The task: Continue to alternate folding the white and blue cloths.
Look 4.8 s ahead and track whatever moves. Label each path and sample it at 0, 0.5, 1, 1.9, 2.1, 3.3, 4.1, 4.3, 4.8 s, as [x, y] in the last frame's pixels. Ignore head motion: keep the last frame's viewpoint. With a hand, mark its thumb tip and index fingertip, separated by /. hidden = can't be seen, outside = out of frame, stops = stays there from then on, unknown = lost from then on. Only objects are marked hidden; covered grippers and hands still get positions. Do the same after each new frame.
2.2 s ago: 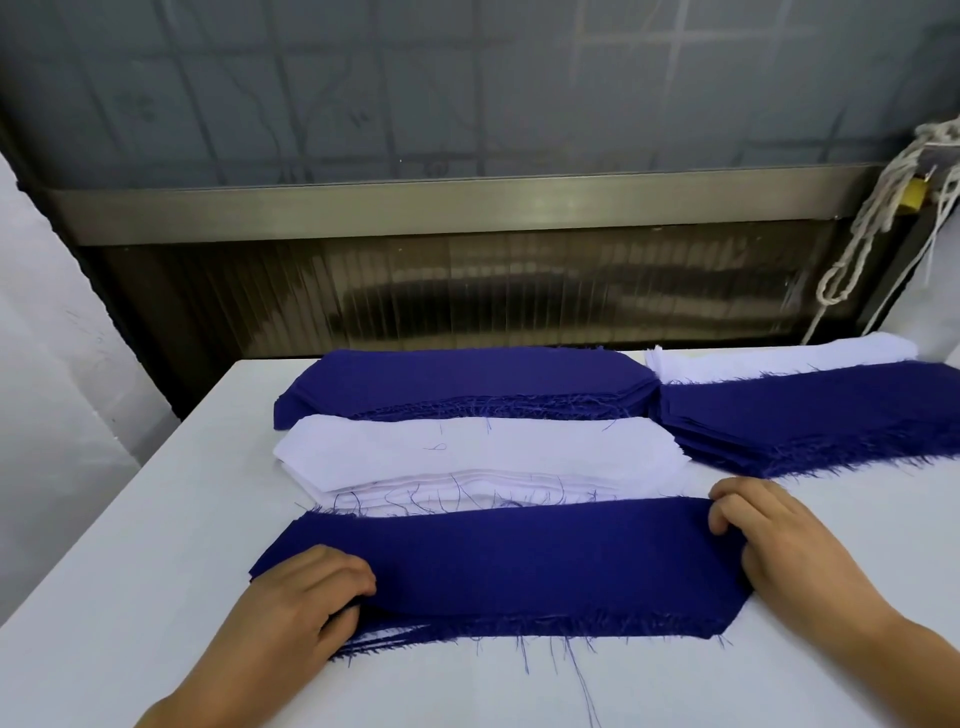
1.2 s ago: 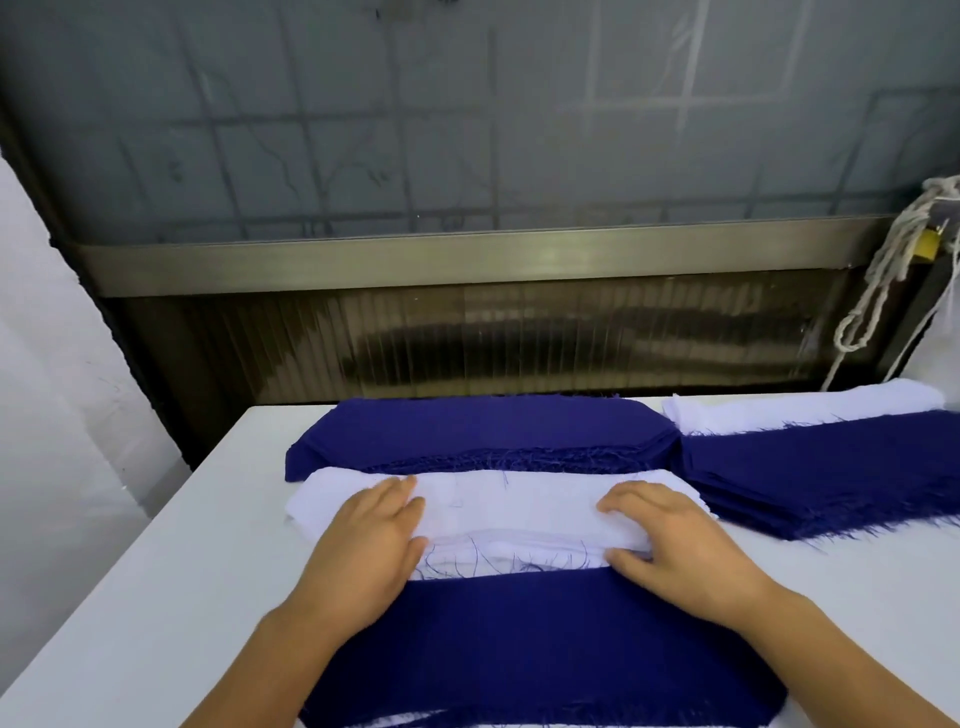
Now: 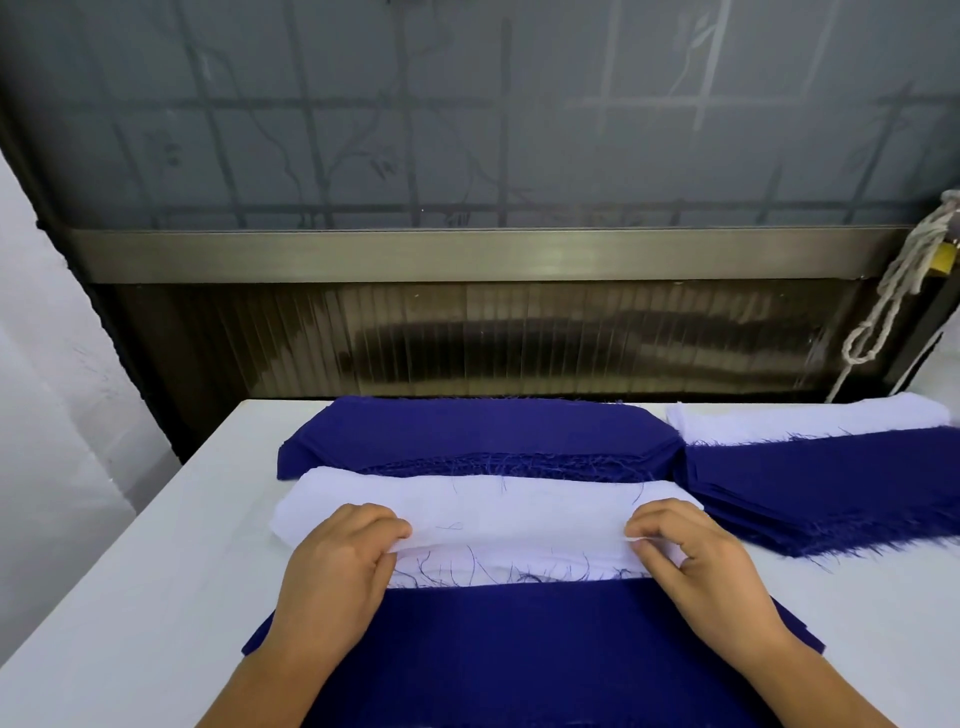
white cloth piece: [498, 513] [527, 588] [530, 556] [535, 662] [533, 671] [516, 660] stops
white cloth piece: hidden [497, 511] [497, 511] [497, 511] [497, 511] [497, 515] [524, 596] [528, 689] [543, 608]
left hand: [381, 569]/[404, 543] [356, 575]/[382, 566] [338, 542]/[353, 542] [341, 691]/[363, 689] [381, 697]/[363, 694] [395, 576]/[413, 536] [373, 601]/[397, 596] [368, 666]/[383, 674] [360, 624]/[377, 607]
right hand: [637, 550]/[623, 544] [694, 562]/[680, 558] [732, 527]/[720, 534] [757, 652]/[730, 668] [732, 685]/[713, 679] [614, 556]/[601, 539] [674, 591]/[657, 595] [688, 615]/[679, 609] [762, 600]/[726, 594]

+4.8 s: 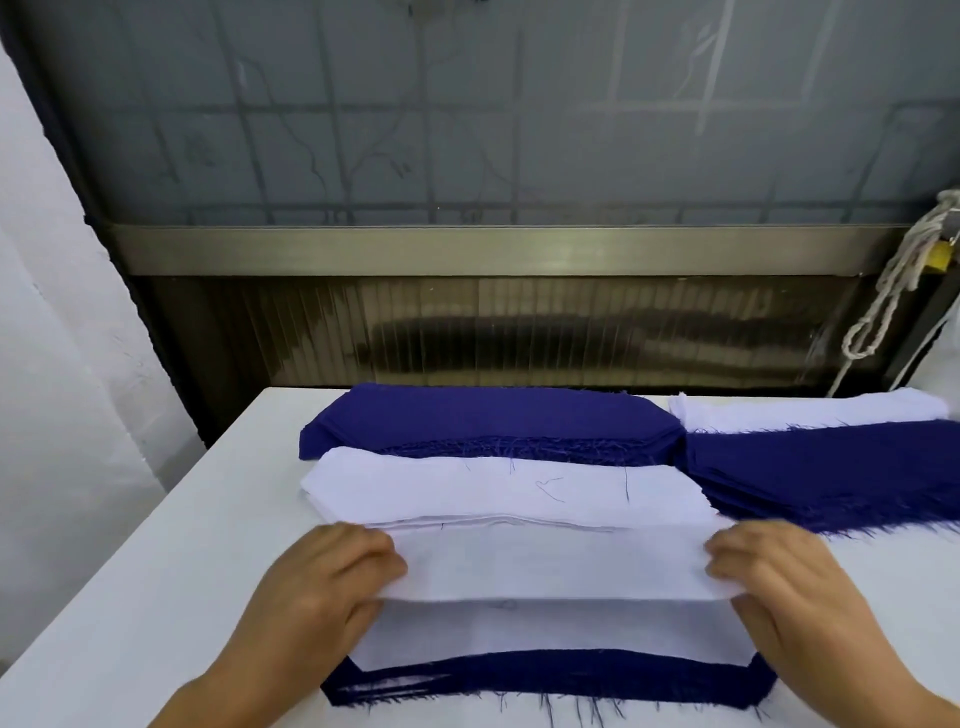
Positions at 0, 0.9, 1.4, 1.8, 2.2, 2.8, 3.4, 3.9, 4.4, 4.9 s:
white cloth piece: [547, 564] [542, 603] [537, 604] [534, 609] [534, 609] [534, 609] [534, 609] [534, 609] [534, 609] hidden
blue cloth piece: [494, 413] [494, 413] [494, 413] [494, 413] [494, 413] [494, 413] [494, 425] [521, 571] [533, 557] [533, 595]
left hand: [381, 579]/[396, 566] [391, 616]/[413, 617] [387, 596]/[374, 614] [419, 486]/[425, 469] [415, 438]/[420, 403] [378, 475]/[394, 467] [396, 464]/[400, 460] [390, 563]/[398, 560] [392, 581]/[392, 583] [399, 615]/[404, 629]
right hand: [749, 564]/[717, 561] [704, 625]/[705, 634] [706, 632]/[719, 632] [612, 501]/[604, 482] [607, 444]/[589, 413] [611, 446]/[605, 451] [620, 475]/[615, 470] [679, 571]/[679, 575] [737, 548]/[714, 557] [794, 648]/[726, 592]

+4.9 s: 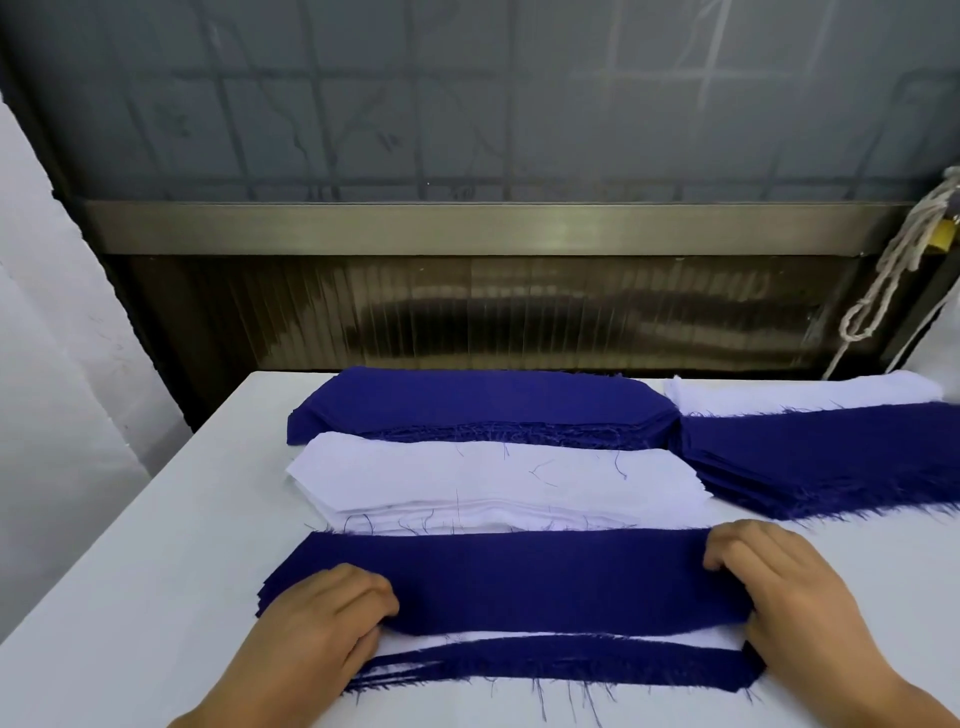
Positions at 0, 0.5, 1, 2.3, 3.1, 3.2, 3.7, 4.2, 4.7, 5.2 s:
blue cloth piece: [485, 396] [485, 396] [485, 396] [485, 396] [487, 404] [489, 401] [491, 399] [511, 430] [516, 517] [527, 587]
left hand: [387, 603]/[394, 616] [395, 614]/[407, 624] [385, 617]/[398, 629] [417, 422]/[425, 390] [409, 452]/[417, 428] [406, 456]/[419, 432] [430, 421]/[430, 409] [374, 418]/[398, 407] [351, 495]/[374, 502] [333, 640]/[362, 620]
right hand: [787, 631]/[719, 577] [784, 643]/[724, 591] [786, 643]/[727, 606] [589, 425]/[579, 400] [592, 434]/[589, 428] [591, 430]/[586, 421] [585, 416]/[577, 423] [645, 435]/[628, 424] [670, 492]/[660, 493] [730, 617]/[694, 591]

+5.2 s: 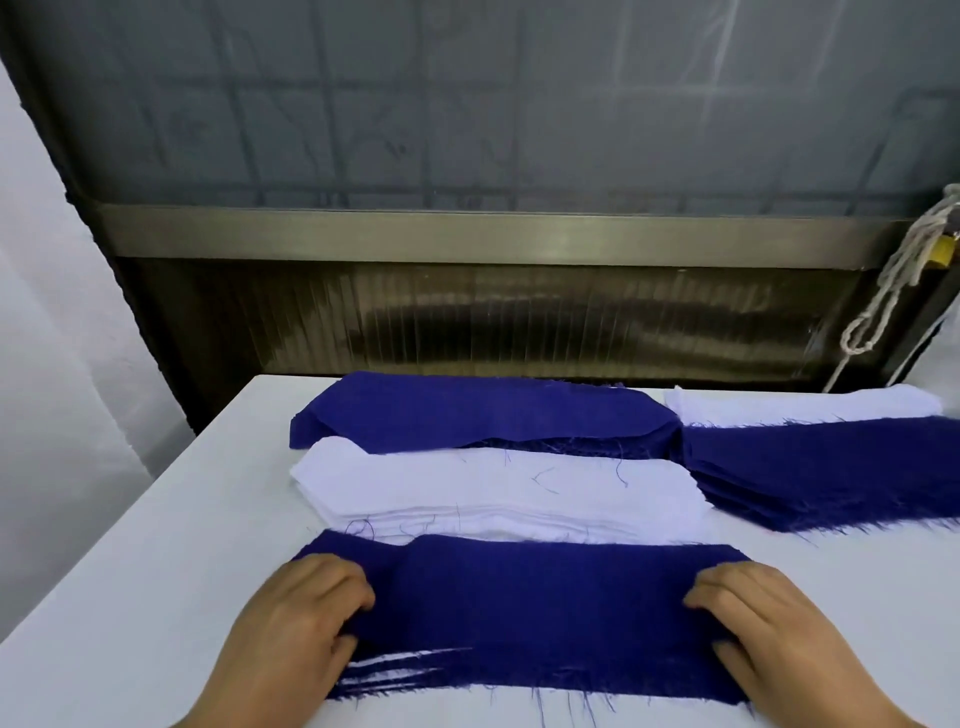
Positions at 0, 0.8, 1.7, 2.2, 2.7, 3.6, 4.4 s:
white cloth piece: [501, 482] [501, 482] [501, 482] [501, 481] [497, 489] [531, 530] [532, 600]
left hand: [334, 644]/[363, 624] [305, 670]/[352, 637] [420, 528]/[421, 484] [409, 514]/[426, 505] [411, 538]/[411, 531] [365, 513]/[380, 515] [373, 637]/[388, 630]
right hand: [731, 628]/[695, 601] [727, 631]/[710, 635] [616, 524]/[606, 489] [619, 519]/[610, 516] [625, 539]/[616, 536] [708, 525]/[695, 526] [719, 636]/[696, 633]

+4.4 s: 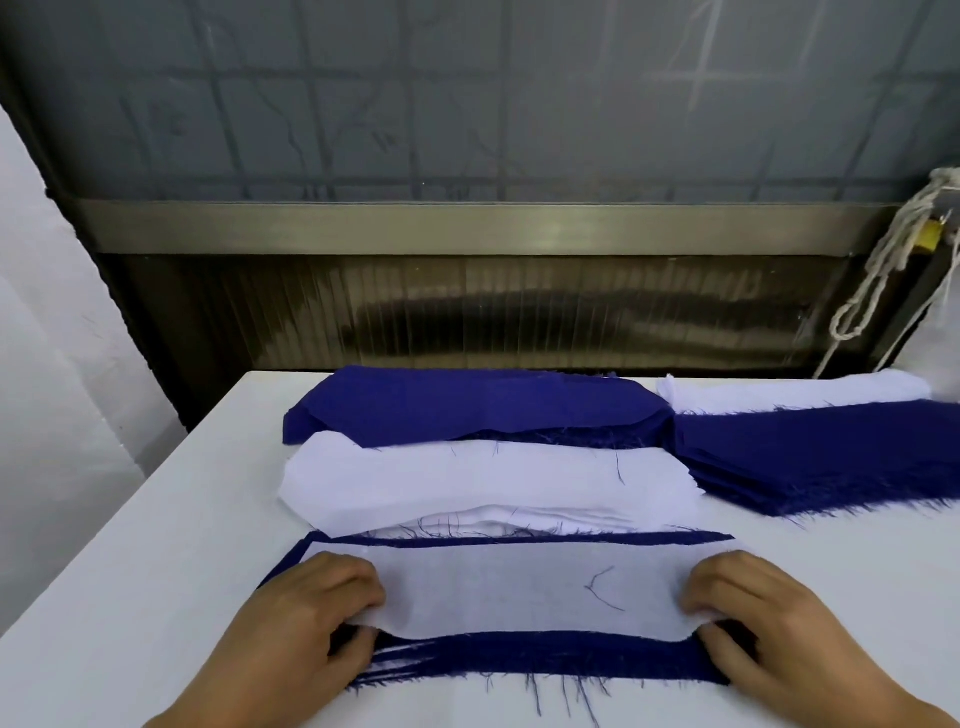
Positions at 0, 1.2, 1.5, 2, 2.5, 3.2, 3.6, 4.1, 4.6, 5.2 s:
white cloth piece: [492, 476] [496, 475] [495, 480] [517, 522] [532, 520] [539, 574] [534, 586] [542, 580] [525, 585] [524, 592]
left hand: [368, 628]/[383, 622] [389, 530]/[402, 495] [387, 526]/[401, 509] [369, 527]/[383, 521] [371, 498]/[383, 503] [388, 601]/[394, 623] [386, 610]/[390, 624] [402, 668]/[400, 624] [407, 640]/[408, 616] [412, 484]/[416, 469]
right hand: [710, 619]/[687, 617] [611, 518]/[603, 510] [623, 528]/[616, 522] [664, 537]/[654, 544] [695, 514]/[687, 517] [753, 584]/[718, 558] [791, 608]/[738, 583] [809, 588]/[772, 551] [686, 604]/[678, 598] [631, 480]/[618, 450]

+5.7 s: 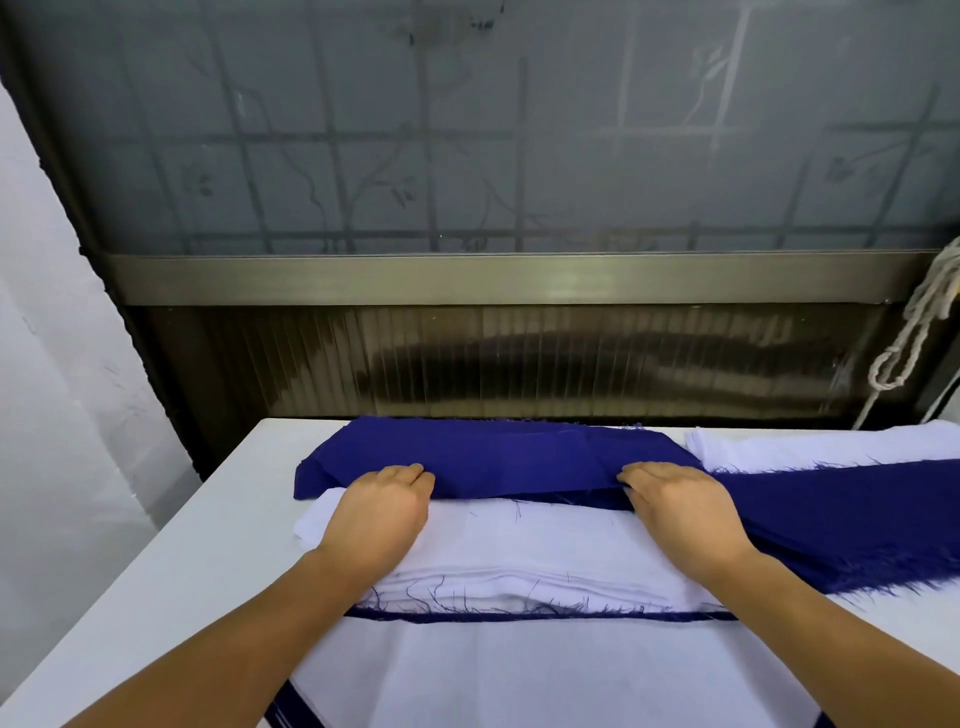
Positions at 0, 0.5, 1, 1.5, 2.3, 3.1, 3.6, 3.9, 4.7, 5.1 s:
blue cloth piece: [501, 459] [507, 449] [553, 692] [558, 665] [546, 679] [535, 662] stops
left hand: [420, 502]/[425, 487] [392, 491]/[406, 474] [380, 645]/[399, 654] [362, 688]/[386, 676] [384, 718]/outside [387, 650]/[373, 671] [431, 474]/[432, 433] [389, 519]/[418, 496] [402, 498]/[415, 501] [425, 477]/[439, 470]
right hand: [639, 493]/[624, 482] [646, 488]/[631, 479] [708, 636]/[707, 655] [803, 664]/[761, 669] [841, 680]/[771, 659] [727, 619]/[746, 637] [618, 485]/[606, 451] [641, 510]/[628, 503] [621, 491]/[619, 494] [621, 482]/[612, 487]

